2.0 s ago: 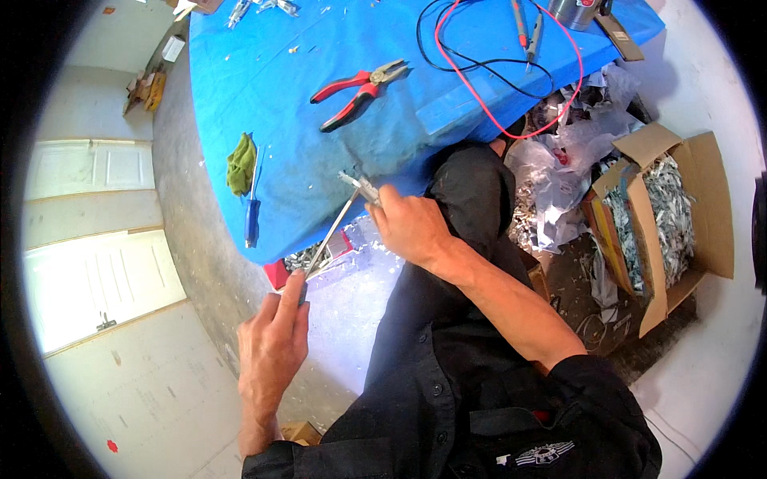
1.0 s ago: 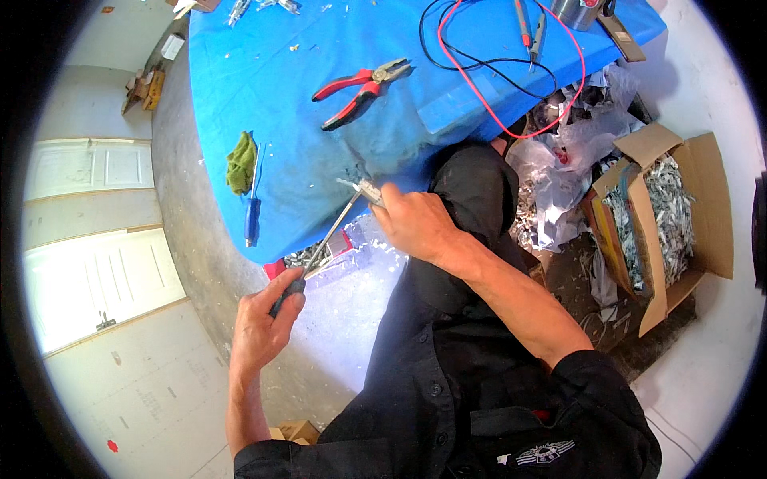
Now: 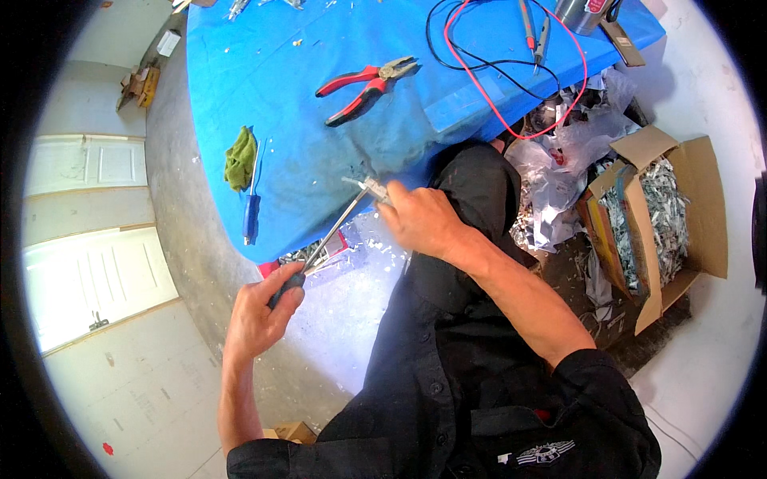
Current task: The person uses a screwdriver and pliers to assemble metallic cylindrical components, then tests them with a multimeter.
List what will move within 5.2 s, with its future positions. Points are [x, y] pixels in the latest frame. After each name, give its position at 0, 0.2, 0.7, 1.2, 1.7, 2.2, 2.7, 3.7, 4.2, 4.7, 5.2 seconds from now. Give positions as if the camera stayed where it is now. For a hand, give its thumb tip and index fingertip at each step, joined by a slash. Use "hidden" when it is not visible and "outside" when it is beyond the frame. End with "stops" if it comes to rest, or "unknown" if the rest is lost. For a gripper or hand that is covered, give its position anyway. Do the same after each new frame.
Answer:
left hand: [296, 293]/[297, 269] [297, 289]/[301, 268] [303, 292]/[299, 265] [295, 289]/[296, 262] [296, 283]/[303, 268] [299, 286]/[307, 271] [301, 295]/[299, 268] [311, 293]/[313, 281] [312, 292]/[308, 267] stops

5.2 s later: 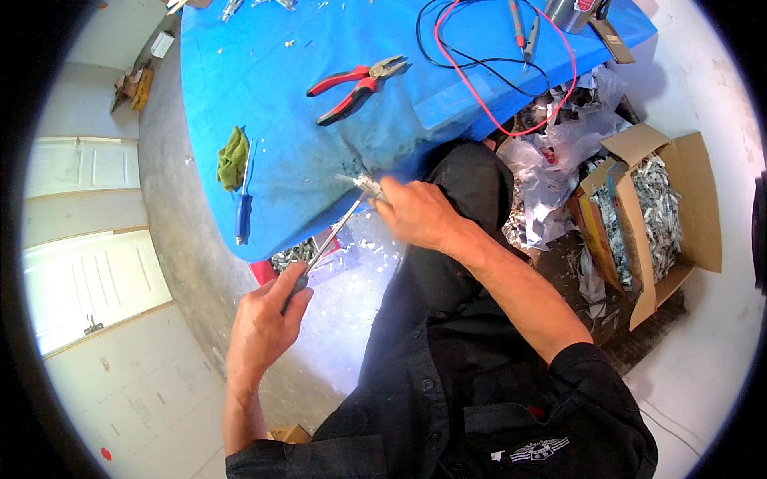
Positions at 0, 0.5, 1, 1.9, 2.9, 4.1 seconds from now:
green-handled flathead screwdriver: [319, 254] [321, 249] [358, 232] [343, 251] [363, 262] [354, 266]
metal cylindrical component: [372, 188] [373, 192] [382, 191] [403, 186] [411, 185] [407, 191]
left hand: [305, 292]/[301, 267] [308, 274]/[311, 261] [352, 260]/[349, 241] [355, 291]/[341, 275] [364, 301]/[357, 286] [348, 303]/[354, 292]
right hand: [375, 205]/[392, 199] [373, 209]/[390, 207] [378, 207]/[390, 227] [409, 179]/[391, 180] [398, 189]/[402, 176] [391, 196]/[396, 187]

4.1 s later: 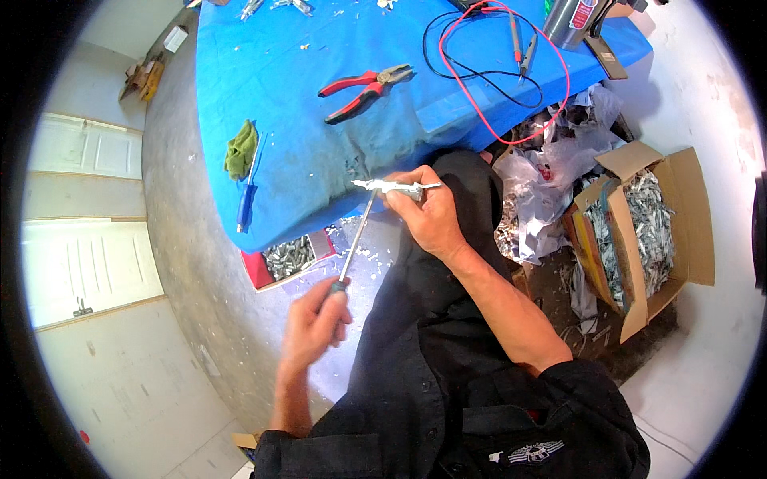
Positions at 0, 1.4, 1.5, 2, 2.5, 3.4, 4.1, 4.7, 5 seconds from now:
green-handled flathead screwdriver: [349, 260] [307, 232] [316, 232] [343, 230] [332, 209] [348, 212] [336, 227] [350, 259] [348, 261]
left hand: [341, 295]/[347, 286] [318, 284]/[309, 261] [327, 281]/[318, 258] [337, 270]/[328, 249] [335, 258]/[325, 236] [344, 250]/[336, 233] [335, 274]/[328, 258] [345, 300]/[340, 287] [343, 298]/[338, 285]

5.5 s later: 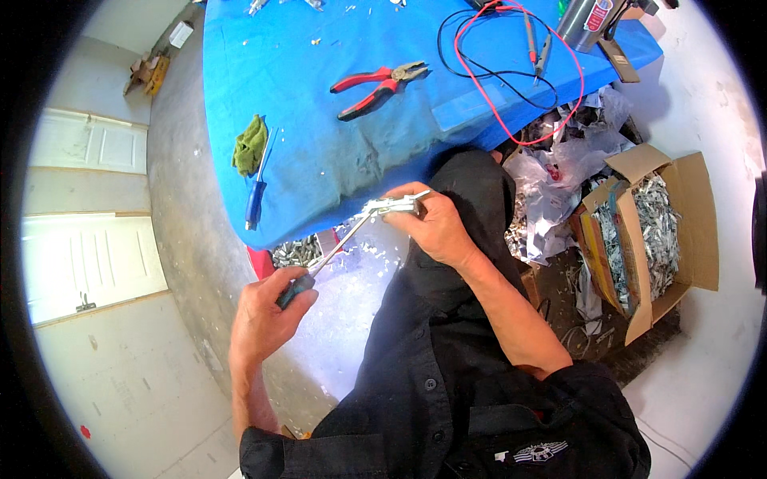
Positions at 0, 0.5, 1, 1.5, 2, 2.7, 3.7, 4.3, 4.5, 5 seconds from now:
green-handled flathead screwdriver: [324, 261] [349, 271] [298, 225] [292, 149] stops
metal cylindrical component: [399, 207] [405, 195] [407, 192] [404, 192] [397, 204] [409, 203] hidden [398, 200] [398, 205] [393, 223]
flat metal bracket strip: hidden hidden hidden hidden [383, 203] [338, 218] [615, 139] hidden hidden hidden
left hand: [312, 296]/[303, 275] [333, 303]/[338, 294] [298, 270]/[296, 256] [334, 198]/[318, 175] [371, 222]/[372, 215] [326, 226]/[336, 222] [599, 137]/[575, 82] [383, 229]/[370, 210] [396, 243]/[379, 221] [372, 242]/[370, 233]
right hand: [389, 216]/[388, 201] [398, 202]/[402, 189] [405, 195]/[403, 182] [399, 203]/[402, 187] [395, 217]/[390, 197] [410, 208]/[388, 189] [371, 210]/[362, 202] [401, 201]/[390, 188] [398, 205]/[391, 192] [398, 212]/[388, 198]

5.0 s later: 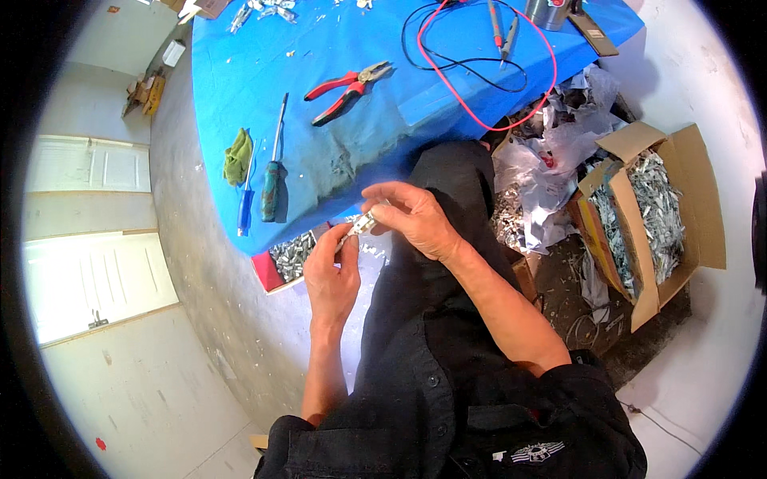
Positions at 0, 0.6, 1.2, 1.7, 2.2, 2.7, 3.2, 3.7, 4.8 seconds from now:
metal cylindrical component: [370, 219] [357, 233] [355, 245] [355, 244] [355, 248] [356, 245] [359, 237] stops
left hand: [352, 239]/[350, 231] [331, 244]/[335, 242] [340, 258]/[337, 246] [343, 258]/[335, 255] [346, 262]/[331, 269] [347, 259]/[333, 267] [351, 251]/[343, 264] [360, 244]/[357, 250] [344, 252]/[339, 241]
right hand: [373, 208]/[365, 196] [364, 242]/[355, 222] [361, 254]/[359, 238] [358, 253]/[362, 238] [358, 261]/[367, 246] [358, 256]/[367, 242] [358, 247]/[370, 235] [358, 238]/[369, 227] [361, 240]/[354, 222]

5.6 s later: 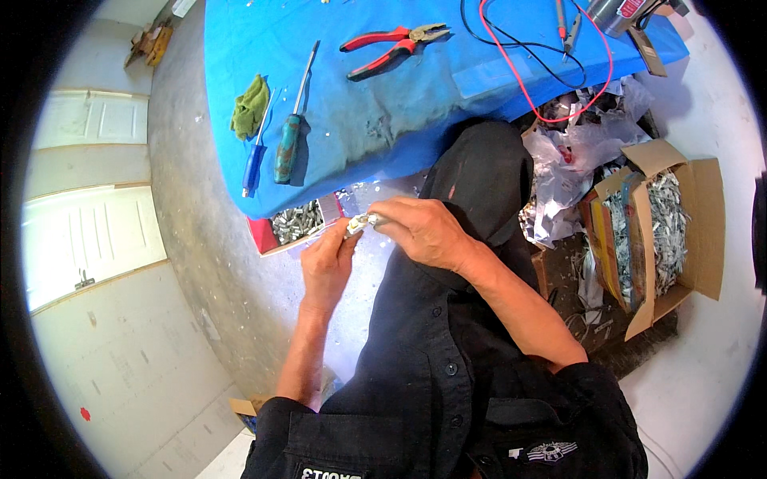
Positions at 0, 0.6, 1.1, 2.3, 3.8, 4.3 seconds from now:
metal cylindrical component: [379, 219] [395, 194] [400, 190] [410, 185] [414, 241] [406, 239]
small white plastic end piece: [356, 225] [346, 227] [353, 242] [346, 289] hidden hidden
left hand: [356, 235]/[352, 222] [357, 233]/[360, 229] [362, 249]/[364, 246] [354, 283]/[355, 286] [403, 265]/[392, 251] [393, 251]/[390, 245]
right hand: [381, 230]/[374, 209] [389, 208]/[379, 190] [395, 204]/[387, 185] [401, 193]/[401, 181] [435, 227]/[416, 230] [416, 225]/[410, 241]

